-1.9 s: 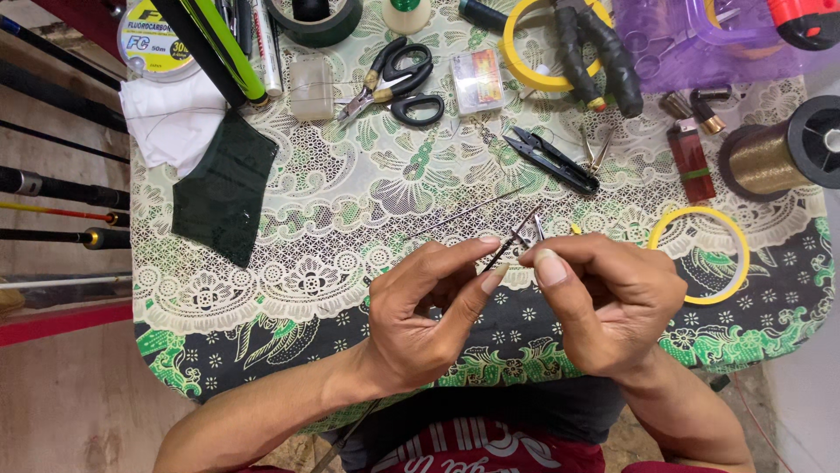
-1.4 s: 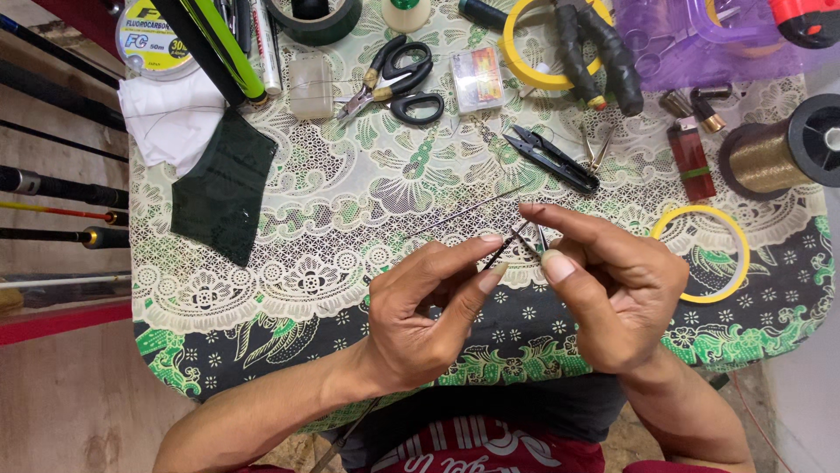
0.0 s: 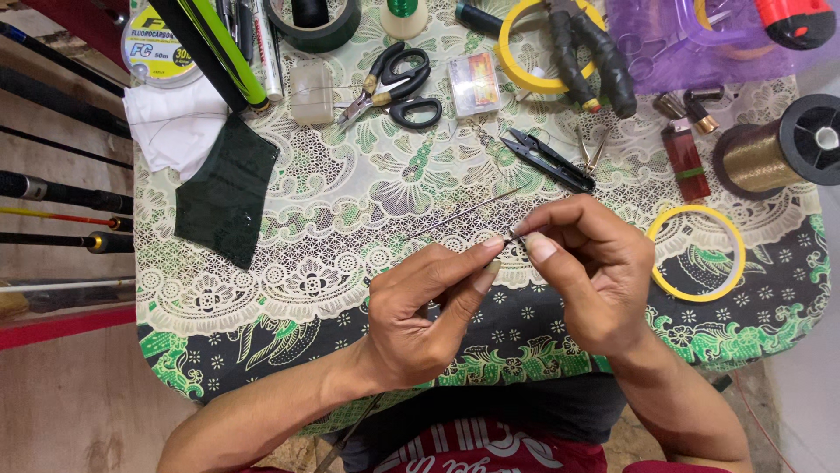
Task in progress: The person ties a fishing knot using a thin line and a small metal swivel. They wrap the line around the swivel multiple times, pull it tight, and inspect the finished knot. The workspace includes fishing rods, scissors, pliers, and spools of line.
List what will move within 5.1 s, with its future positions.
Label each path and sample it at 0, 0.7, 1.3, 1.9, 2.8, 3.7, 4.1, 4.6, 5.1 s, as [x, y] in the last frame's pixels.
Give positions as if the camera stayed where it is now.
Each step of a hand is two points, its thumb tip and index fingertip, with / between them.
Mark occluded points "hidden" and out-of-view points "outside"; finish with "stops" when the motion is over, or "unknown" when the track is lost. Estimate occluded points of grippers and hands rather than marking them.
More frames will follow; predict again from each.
left hand: [490, 276]/[492, 246] [487, 274]/[490, 244] [491, 276]/[491, 246] [492, 281]/[495, 248] [487, 276]/[501, 243] [488, 281]/[491, 271] [483, 277]/[492, 274] [483, 278]/[493, 274] [488, 278]/[499, 268]
right hand: [537, 238]/[523, 230] [544, 258]/[498, 230] [527, 267]/[524, 264] [537, 261]/[533, 261] [547, 257]/[547, 257] [535, 261]/[540, 255] [539, 261]/[542, 249] stops

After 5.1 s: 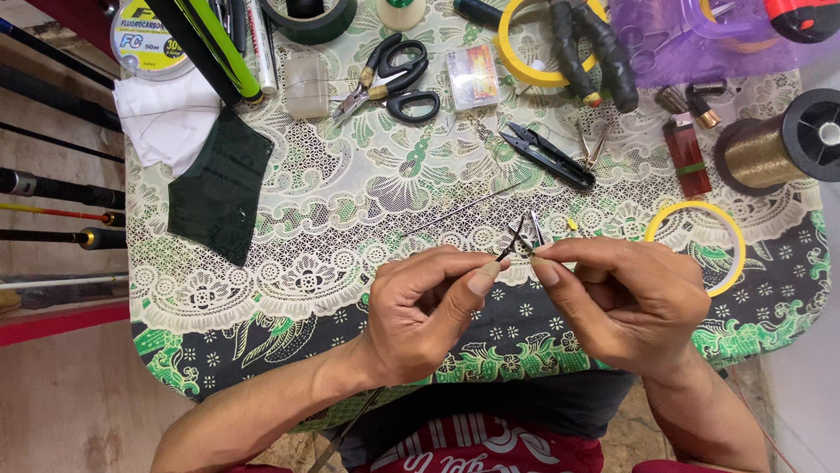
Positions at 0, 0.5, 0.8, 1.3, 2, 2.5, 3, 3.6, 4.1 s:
left hand: [487, 277]/[498, 267] [493, 281]/[492, 272] [487, 279]/[492, 272] [485, 277]/[493, 273] [489, 280]/[491, 270] [490, 278]/[495, 253] stops
right hand: [541, 262]/[547, 249] [540, 261]/[546, 252] [542, 263]/[546, 250] [539, 260]/[543, 251] [543, 268]/[548, 259] [543, 260]/[544, 251] [544, 262]/[545, 255] [541, 262]/[545, 252] [610, 291]/[552, 191]

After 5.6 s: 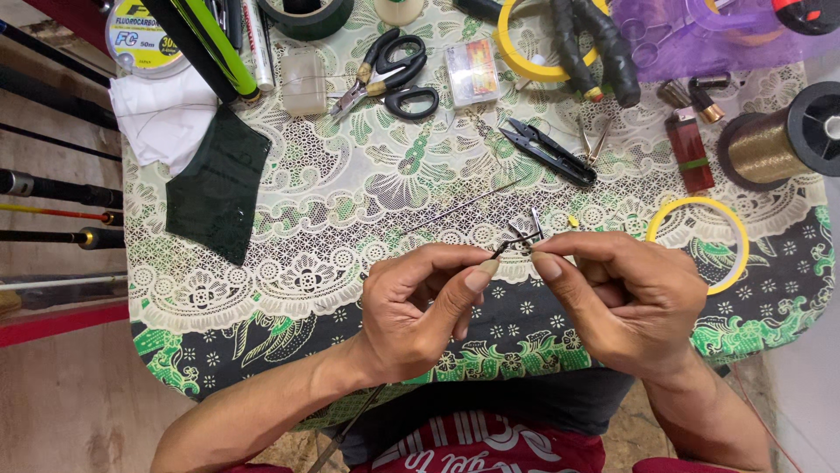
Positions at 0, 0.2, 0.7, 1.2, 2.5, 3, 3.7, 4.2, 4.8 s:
left hand: [481, 275]/[492, 262] [476, 275]/[495, 262] [494, 277]/[495, 254] [491, 275]/[488, 244] [482, 270]/[485, 239] [486, 276]/[486, 244] [480, 276]/[481, 246] [480, 272]/[483, 240] [481, 270]/[481, 239]
right hand: [542, 255]/[544, 249] [539, 257]/[541, 250] [540, 258]/[540, 252] [535, 258]/[536, 249] [530, 247]/[517, 247] [545, 233]/[544, 246] [544, 268]/[480, 247] [549, 231]/[508, 236] [633, 248]/[497, 235]

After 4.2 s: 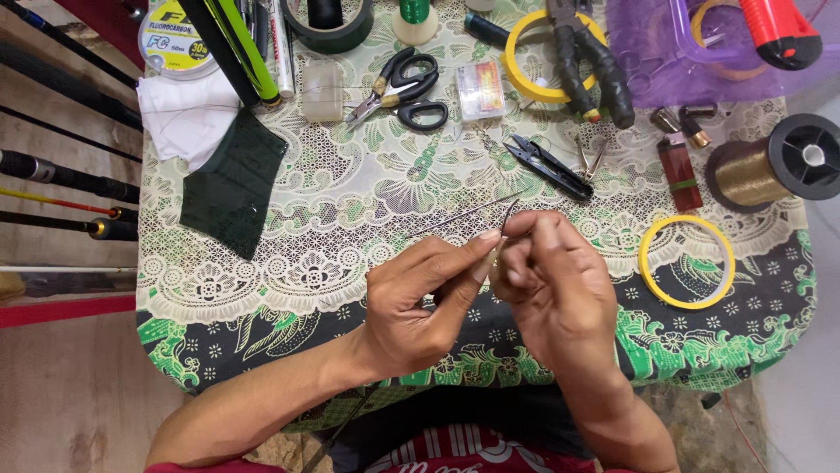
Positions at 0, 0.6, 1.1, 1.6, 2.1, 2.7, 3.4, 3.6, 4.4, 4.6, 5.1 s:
left hand: [485, 265]/[489, 233] [486, 263]/[488, 231] [483, 260]/[491, 231] [481, 261]/[486, 233] [486, 262]/[490, 233] [488, 264]/[493, 235] [489, 268]/[493, 234] [488, 268]/[494, 234] [484, 267]/[502, 236] [481, 270]/[499, 247] [495, 276]/[501, 258]
right hand: [549, 230]/[511, 234] [625, 237]/[501, 231] [534, 229]/[499, 225] [522, 232]/[506, 221] [524, 231]/[518, 233] [531, 237]/[535, 242] [531, 249]/[526, 240] [529, 246]/[519, 236] [533, 245]/[525, 194] [531, 246]/[526, 195] [539, 248]/[529, 194]

